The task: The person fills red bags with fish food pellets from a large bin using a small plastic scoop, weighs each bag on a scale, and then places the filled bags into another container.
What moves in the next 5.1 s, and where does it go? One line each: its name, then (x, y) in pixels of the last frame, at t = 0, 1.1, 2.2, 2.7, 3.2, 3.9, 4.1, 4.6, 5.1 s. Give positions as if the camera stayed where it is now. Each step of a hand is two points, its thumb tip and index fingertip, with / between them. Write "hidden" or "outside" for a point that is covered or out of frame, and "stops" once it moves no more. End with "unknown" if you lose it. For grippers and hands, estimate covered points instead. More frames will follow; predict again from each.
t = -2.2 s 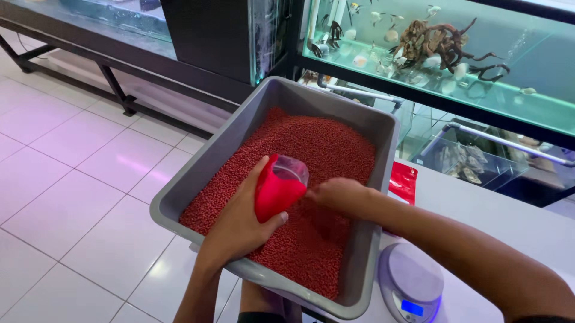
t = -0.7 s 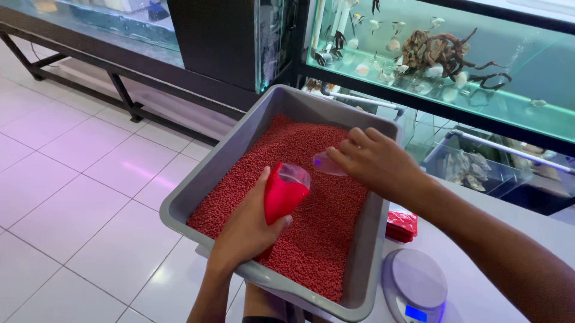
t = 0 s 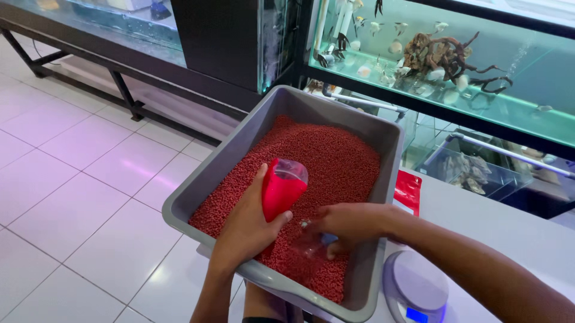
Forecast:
red pouch with clear window: (281, 193) (290, 202) (293, 203) (288, 201) (309, 189) (449, 243) (464, 260) (448, 266) (440, 271)
clear plastic bottle scoop with blue cap: (312, 244) (335, 163) (350, 164) (338, 180) (326, 226) (315, 237) stops
left hand: (293, 218)/(264, 165) (297, 228)/(278, 171) (299, 234)/(281, 173) (300, 226)/(275, 166) (332, 214)/(289, 157) (428, 238)/(435, 219) (443, 254)/(450, 240) (433, 266)/(426, 239) (373, 251)/(379, 236)
right hand: (330, 263)/(315, 236) (371, 166)/(334, 152) (367, 182)/(349, 152) (359, 196)/(346, 170) (322, 256)/(323, 192) (458, 275)/(448, 274) (472, 285)/(484, 292) (457, 289)/(455, 278) (481, 308)/(467, 281)

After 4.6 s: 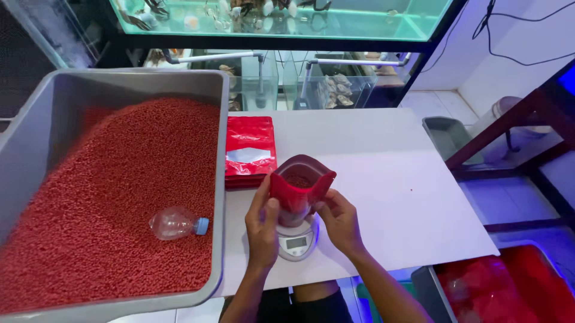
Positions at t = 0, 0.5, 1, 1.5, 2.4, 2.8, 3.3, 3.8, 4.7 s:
red pouch with clear window: (299, 188) (300, 195) (300, 195) (309, 192) (248, 198) (239, 198) (241, 200) (269, 184) (301, 188)
left hand: (274, 199)/(270, 175) (233, 210)/(243, 190) (252, 213)/(248, 192) (301, 220)/(279, 187) (257, 233)/(224, 202) (250, 230)/(224, 199) (253, 230)/(226, 199) (252, 213)/(243, 185) (273, 204)/(270, 178)
right hand: (316, 202)/(313, 195) (333, 210)/(325, 191) (323, 211)/(320, 193) (310, 217)/(313, 206) (294, 235)/(324, 190) (285, 227)/(306, 181) (290, 225)/(311, 182) (282, 231)/(306, 185) (292, 221)/(308, 184)

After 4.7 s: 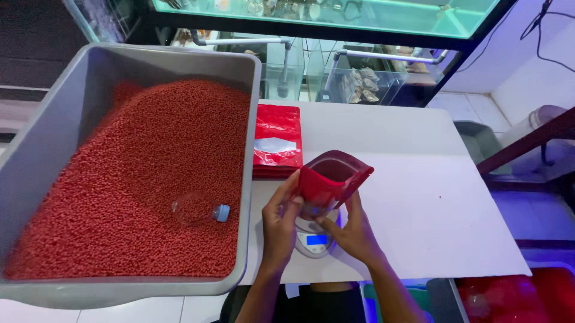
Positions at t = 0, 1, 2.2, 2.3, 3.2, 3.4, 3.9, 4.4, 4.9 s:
red pouch with clear window: (329, 183) (328, 183) (288, 179) (287, 178) (280, 180) (280, 179) (284, 177) (333, 183) (327, 187)
left hand: (300, 197)/(298, 170) (299, 201)/(297, 170) (271, 204)/(270, 180) (272, 204)/(270, 180) (269, 203)/(266, 179) (269, 203)/(267, 180) (269, 202)/(266, 180) (303, 190)/(310, 172) (292, 194)/(301, 171)
right hand: (317, 216)/(335, 179) (327, 214)/(336, 187) (324, 211)/(360, 165) (323, 209)/(357, 162) (314, 207)/(337, 158) (314, 207)/(335, 157) (317, 215)/(335, 178) (318, 220)/(335, 188) (327, 209)/(335, 181)

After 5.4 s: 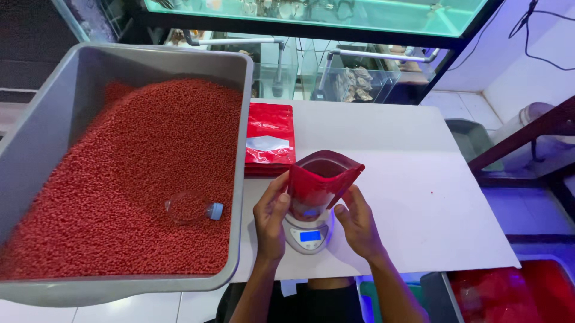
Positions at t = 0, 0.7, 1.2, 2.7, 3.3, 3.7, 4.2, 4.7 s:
red pouch with clear window: (320, 184) (332, 182) (391, 210) (393, 235) (386, 234) (389, 236) stops
left hand: (285, 195)/(292, 170) (312, 191)/(312, 172) (365, 201)/(371, 191) (394, 225)/(397, 223) (386, 225)/(386, 223) (381, 223)/(387, 222) (375, 219)/(379, 213) (392, 231)/(391, 214)
right hand: (334, 202)/(329, 181) (336, 200)/(337, 184) (402, 221)/(398, 209) (400, 225)/(402, 222) (400, 231)/(407, 225) (412, 231)/(419, 229) (416, 230)/(418, 226) (400, 241)/(408, 219)

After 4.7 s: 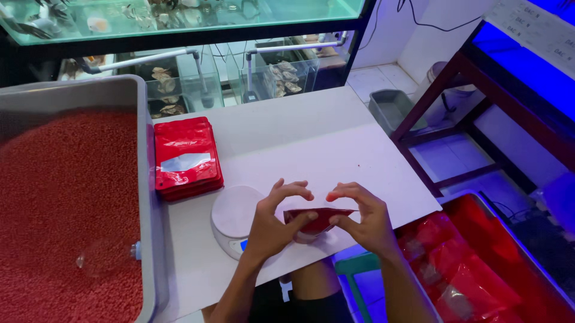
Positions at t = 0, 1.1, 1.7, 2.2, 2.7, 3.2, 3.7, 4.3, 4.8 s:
red pouch with clear window: (315, 222) (334, 215) (455, 256) outside outside outside outside outside outside
left hand: (315, 213)/(311, 197) (319, 193)/(328, 186) (448, 230)/(460, 224) (551, 315)/(563, 314) outside outside outside outside outside
right hand: (325, 220)/(329, 197) (354, 209)/(356, 202) (489, 264)/(486, 257) outside outside outside outside outside outside

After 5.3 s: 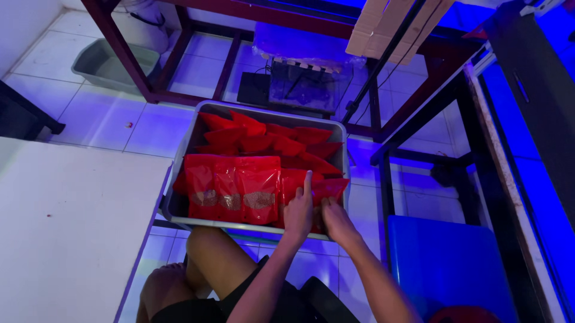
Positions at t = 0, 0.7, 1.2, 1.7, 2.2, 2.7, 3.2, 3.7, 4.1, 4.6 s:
left hand: (316, 209)/(308, 172) (300, 203)/(300, 181) (188, 246)/(182, 210) outside outside outside outside outside outside outside
right hand: (330, 222)/(322, 203) (299, 220)/(303, 192) (241, 244)/(220, 207) (80, 311)/(33, 275) outside outside outside outside outside outside

